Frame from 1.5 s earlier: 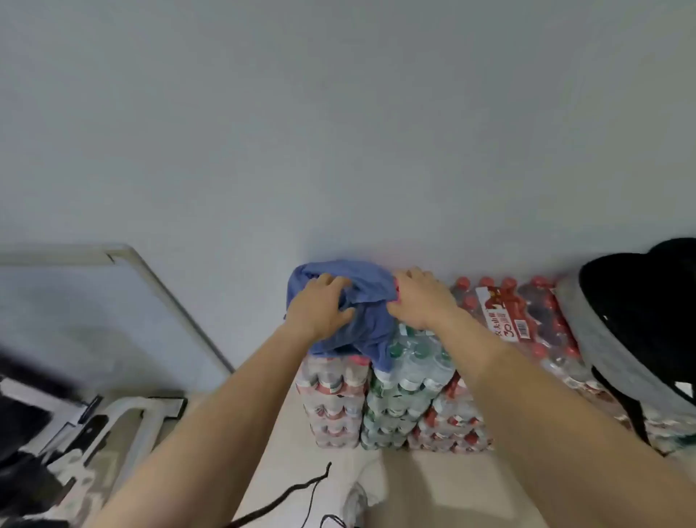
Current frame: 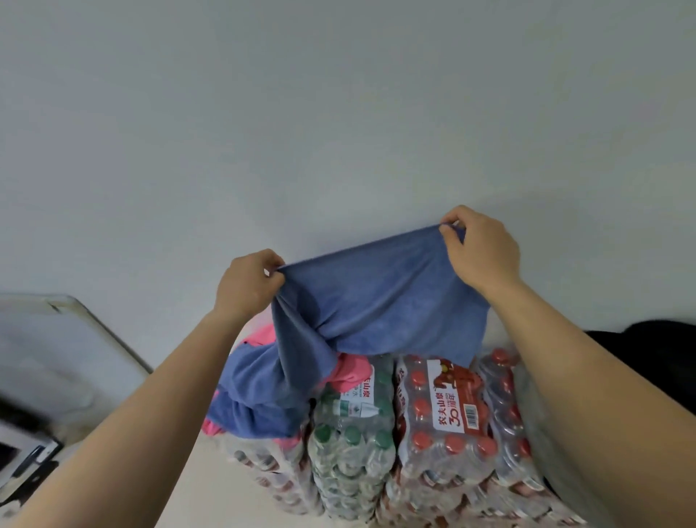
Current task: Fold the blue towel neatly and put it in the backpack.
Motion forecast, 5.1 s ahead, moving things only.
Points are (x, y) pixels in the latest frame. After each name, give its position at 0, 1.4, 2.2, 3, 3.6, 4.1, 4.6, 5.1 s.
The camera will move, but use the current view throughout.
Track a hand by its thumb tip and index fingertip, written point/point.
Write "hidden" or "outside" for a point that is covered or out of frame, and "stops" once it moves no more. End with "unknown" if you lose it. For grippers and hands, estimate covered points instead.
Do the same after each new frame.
blue towel: (370, 305) (414, 370) (389, 387) (403, 379) (402, 377) (399, 380) (395, 383) (386, 388)
left hand: (273, 276)/(285, 270) (353, 286)/(360, 289) (319, 353)/(311, 336) (404, 390)/(395, 397) (407, 388)/(406, 391) (406, 398)/(408, 395) (409, 412)/(407, 399) (386, 421)/(391, 420)
right hand: (449, 224)/(445, 226) (498, 304)/(496, 306) (481, 397)/(467, 378) (442, 398)/(442, 395) (424, 394)/(423, 387) (415, 403)/(415, 395) (415, 407)/(410, 395) (416, 352)/(411, 345)

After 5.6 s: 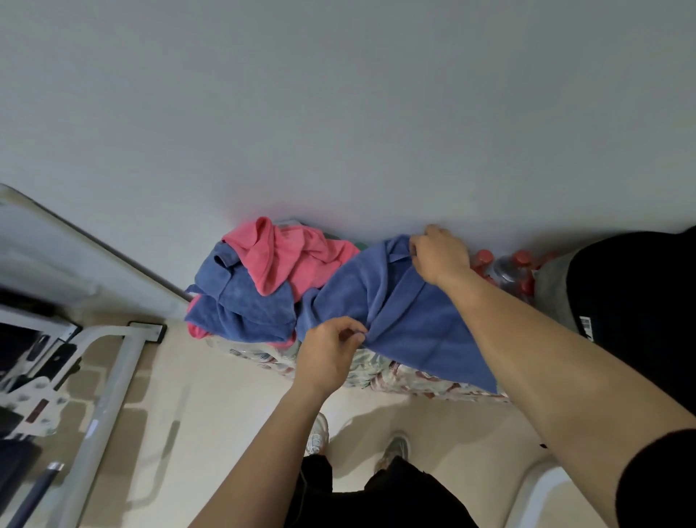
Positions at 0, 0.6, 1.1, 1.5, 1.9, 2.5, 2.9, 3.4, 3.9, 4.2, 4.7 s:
blue towel: (391, 307) (385, 282) (423, 256) (429, 216) (440, 178) (425, 278) (427, 286) (423, 308) (417, 311) stops
left hand: (361, 336)/(365, 334) (305, 214)/(312, 215) (337, 164)/(346, 166) (311, 109)/(315, 108) (303, 104)/(309, 101) (347, 190)/(352, 189) (351, 208)/(351, 216) (345, 306)/(351, 298) (340, 332)/(344, 326) (380, 316)/(377, 300) (402, 317)/(396, 277)
right hand: (419, 252)/(417, 251) (539, 207)/(525, 203) (580, 230)/(577, 228) (603, 161)/(602, 134) (634, 131)/(615, 136) (528, 210)/(525, 211) (528, 228)/(517, 241) (505, 330)/(504, 317) (488, 350)/(487, 337) (445, 318)/(451, 293) (427, 317)/(442, 279)

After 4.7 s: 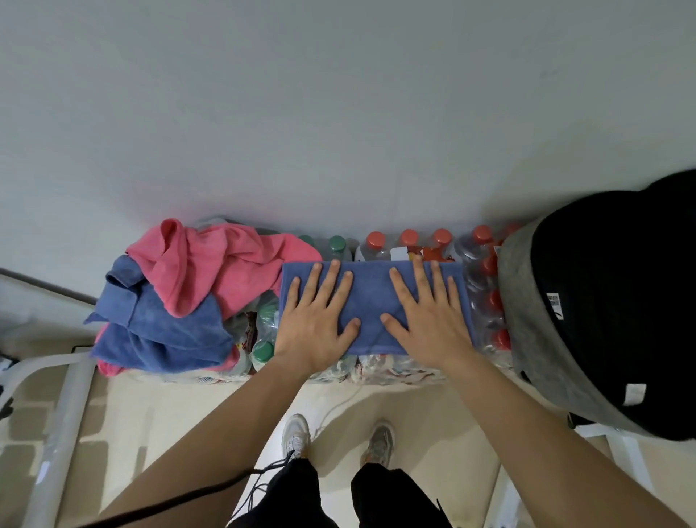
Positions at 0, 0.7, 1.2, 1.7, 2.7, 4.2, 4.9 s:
blue towel: (372, 307) (369, 310) (368, 304) (417, 307) (411, 308) (411, 306) (415, 296)
left hand: (357, 318)/(345, 272) (297, 322)/(275, 307) (299, 291)/(299, 286) (413, 275)/(405, 254) (402, 308)/(394, 270) (392, 290)/(357, 264) (382, 279)/(381, 271)
right hand: (383, 315)/(398, 268) (378, 328)/(381, 276) (371, 331)/(374, 277) (435, 324)/(439, 287) (421, 300)/(426, 263) (434, 285)/(442, 275) (460, 251)/(449, 255)

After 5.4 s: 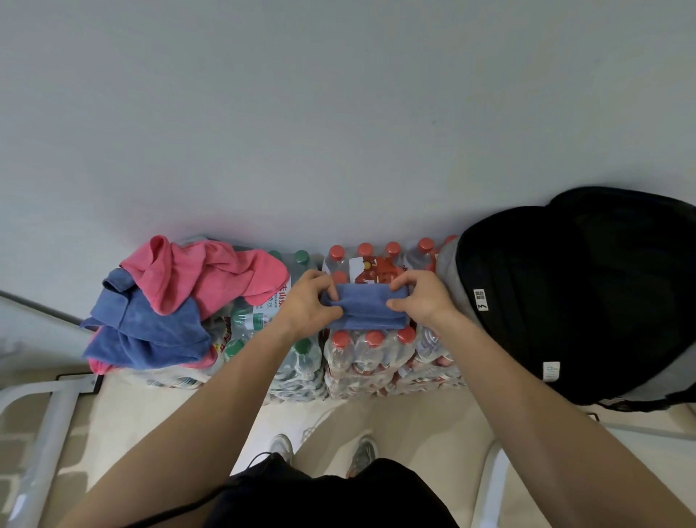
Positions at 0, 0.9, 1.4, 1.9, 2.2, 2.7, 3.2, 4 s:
blue towel: (367, 306) (365, 310) (365, 312) (364, 312) (362, 314) (499, 271) (517, 274) (518, 248)
left hand: (335, 313)/(334, 305) (359, 281)/(353, 278) (358, 278)/(355, 277) (357, 281)/(356, 280) (358, 306)/(343, 293) (492, 265)/(483, 242) (501, 267)/(504, 252) (478, 229)/(483, 222)
right hand: (387, 304)/(389, 292) (367, 301)/(377, 281) (373, 279)/(373, 264) (372, 282)/(374, 271) (366, 312)/(378, 293) (516, 269)/(546, 249) (539, 280)/(549, 266) (490, 282)/(499, 243)

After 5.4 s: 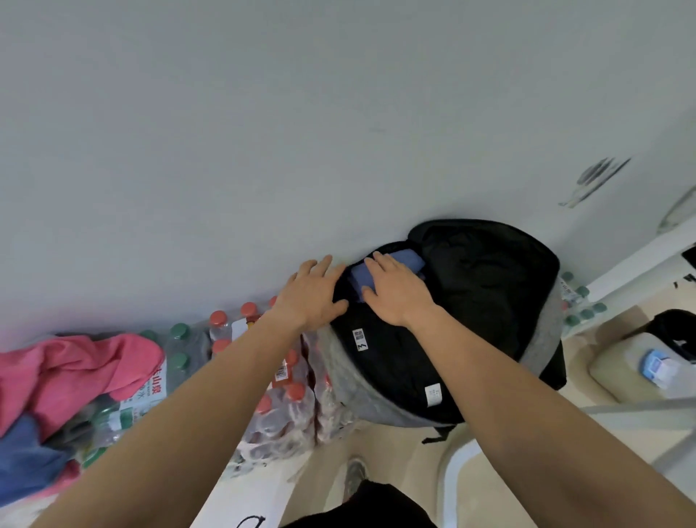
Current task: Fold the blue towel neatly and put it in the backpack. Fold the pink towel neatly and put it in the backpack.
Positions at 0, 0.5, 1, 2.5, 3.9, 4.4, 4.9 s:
pink towel: (67, 376) (67, 376) (57, 364) (137, 349) (167, 300) (121, 262) (174, 320)
left hand: (345, 300)/(340, 261) (122, 376)/(127, 343) outside (48, 295)/(53, 291) outside outside outside
right hand: (365, 284)/(370, 254) (166, 359)/(174, 330) (22, 414)/outside (39, 336)/(79, 305) (227, 261)/(226, 257) (169, 160)/(168, 162) (167, 214)/(181, 230)

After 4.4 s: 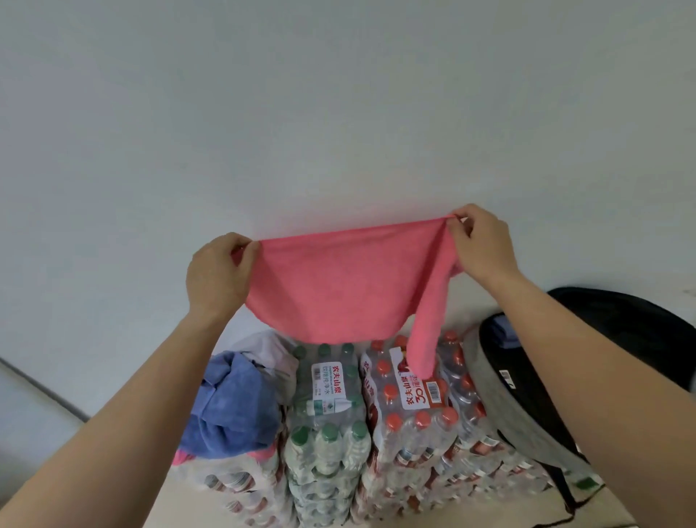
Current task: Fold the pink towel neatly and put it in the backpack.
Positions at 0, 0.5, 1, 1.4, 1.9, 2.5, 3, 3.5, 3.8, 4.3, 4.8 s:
pink towel: (353, 283) (382, 333) (404, 373) (398, 364) (390, 374) (389, 378) (383, 375) (380, 378) (383, 408) (331, 389) (343, 361)
left hand: (254, 243)/(254, 251) (284, 269)/(281, 276) (384, 342)/(380, 347) (356, 320)/(353, 325) (339, 356)/(343, 349) (357, 384)/(353, 364) (361, 386)/(362, 377) (356, 387)/(354, 381) (343, 397)/(352, 395) (274, 341)/(280, 337) (277, 297)/(283, 293)
right hand: (454, 220)/(446, 221) (440, 251)/(441, 262) (399, 343)/(402, 346) (443, 347)/(442, 347) (409, 361)/(406, 368) (367, 383)/(356, 384) (366, 390)/(364, 384) (366, 392)/(356, 385) (354, 370)/(337, 365) (339, 343)/(343, 340) (420, 339)/(411, 331)

